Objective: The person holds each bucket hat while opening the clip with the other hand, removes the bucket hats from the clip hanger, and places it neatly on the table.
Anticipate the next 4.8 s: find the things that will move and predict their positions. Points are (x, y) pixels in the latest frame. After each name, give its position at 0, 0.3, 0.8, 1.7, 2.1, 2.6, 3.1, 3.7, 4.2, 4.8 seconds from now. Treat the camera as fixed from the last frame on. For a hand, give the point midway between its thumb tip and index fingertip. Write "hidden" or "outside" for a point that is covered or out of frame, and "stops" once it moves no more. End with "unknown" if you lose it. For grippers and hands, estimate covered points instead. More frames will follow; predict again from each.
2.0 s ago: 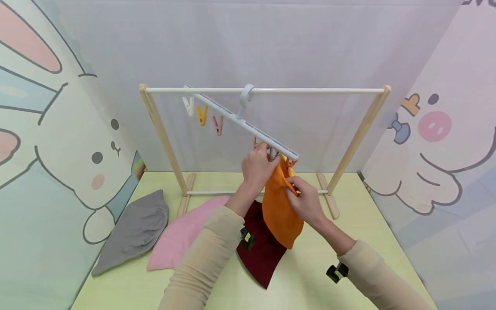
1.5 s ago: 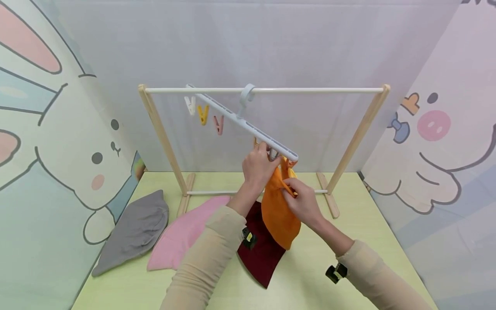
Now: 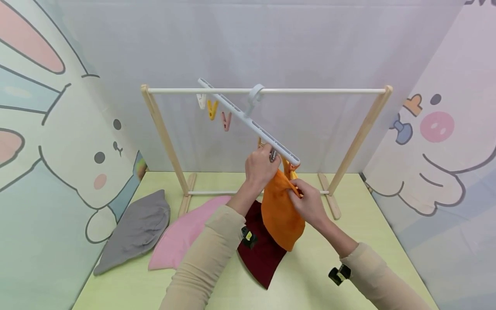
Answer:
orange bucket hat: (282, 213) (284, 214) (286, 215) (294, 214) (299, 213) (309, 210) (317, 210) (325, 217) (327, 222) (330, 220)
pale blue clip hanger: (248, 121) (249, 121) (243, 121) (235, 122) (233, 122) (231, 124) stops
right hand: (289, 191) (291, 190) (293, 192) (304, 192) (311, 194) (326, 190) (335, 190) (339, 196) (338, 201) (340, 200)

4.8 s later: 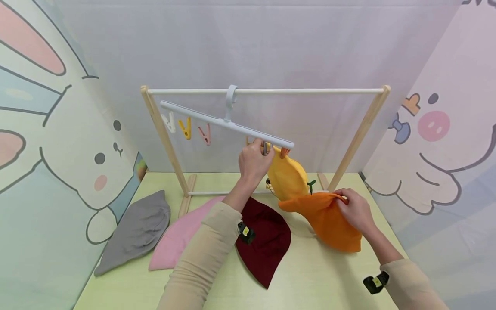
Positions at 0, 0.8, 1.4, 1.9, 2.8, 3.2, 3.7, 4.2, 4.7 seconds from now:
orange bucket hat: (329, 220) (339, 220) (347, 220) (347, 218) (332, 226) (324, 233) (327, 228) stops
right hand: (339, 200) (347, 199) (357, 198) (356, 196) (323, 208) (313, 219) (305, 233) (301, 242) (297, 244)

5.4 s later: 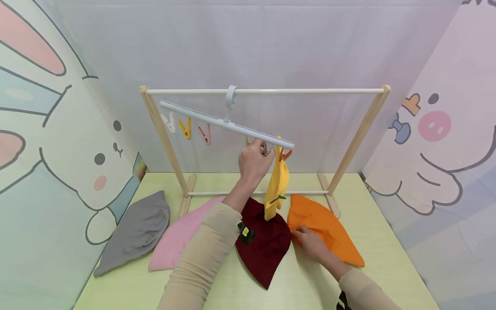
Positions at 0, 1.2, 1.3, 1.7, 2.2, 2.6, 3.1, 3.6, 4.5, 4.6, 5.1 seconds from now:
right hand: (295, 242) (297, 222) (297, 220) (296, 212) (295, 206) (289, 204) (280, 201) (279, 196) (285, 194) (286, 194) (291, 195)

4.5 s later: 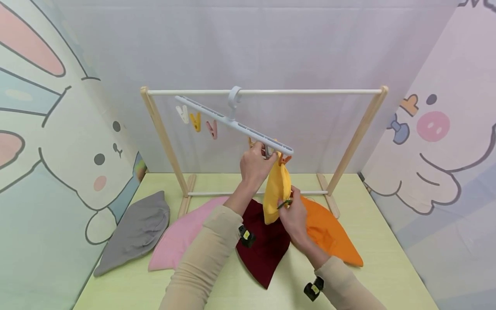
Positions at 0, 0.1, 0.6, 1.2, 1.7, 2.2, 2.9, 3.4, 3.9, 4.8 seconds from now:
yellow bucket hat with green sprout: (277, 189) (277, 190) (278, 193) (282, 194) (286, 196) (288, 197) (290, 200) (290, 205) (290, 210) (288, 216)
left hand: (272, 153) (271, 153) (270, 154) (271, 153) (272, 151) (270, 151) (273, 158) (281, 167) stops
right hand: (285, 194) (286, 194) (290, 195) (295, 192) (296, 193) (298, 194) (298, 196) (298, 199) (295, 203) (291, 206)

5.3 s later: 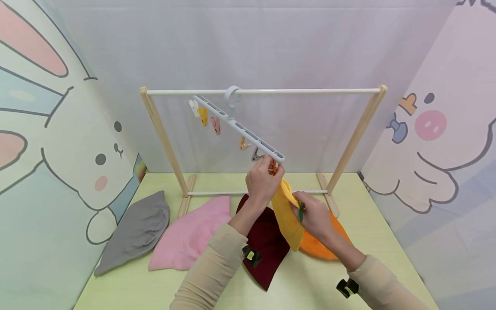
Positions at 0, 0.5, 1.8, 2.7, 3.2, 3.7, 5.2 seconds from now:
yellow bucket hat with green sprout: (288, 214) (289, 213) (294, 222) (303, 215) (310, 210) (317, 206) (352, 209)
left hand: (279, 166) (278, 164) (279, 164) (283, 166) (284, 168) (287, 167) (291, 164)
right hand: (292, 203) (294, 203) (299, 209) (312, 203) (322, 199) (331, 198) (372, 199)

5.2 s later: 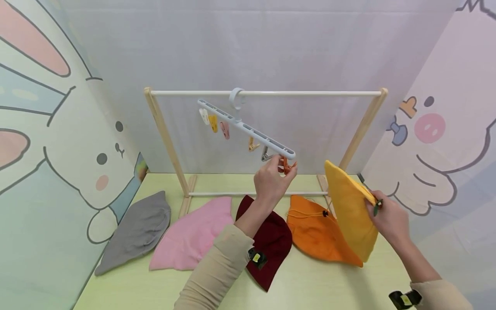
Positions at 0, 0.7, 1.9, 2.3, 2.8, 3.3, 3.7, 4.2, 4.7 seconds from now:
yellow bucket hat with green sprout: (353, 210) (377, 211) (405, 213) (401, 218) (393, 224) (383, 228) (379, 230) (365, 212) (378, 229)
right hand: (372, 200) (401, 201) (431, 203) (426, 207) (415, 212) (402, 217) (392, 220) (380, 222) (375, 228)

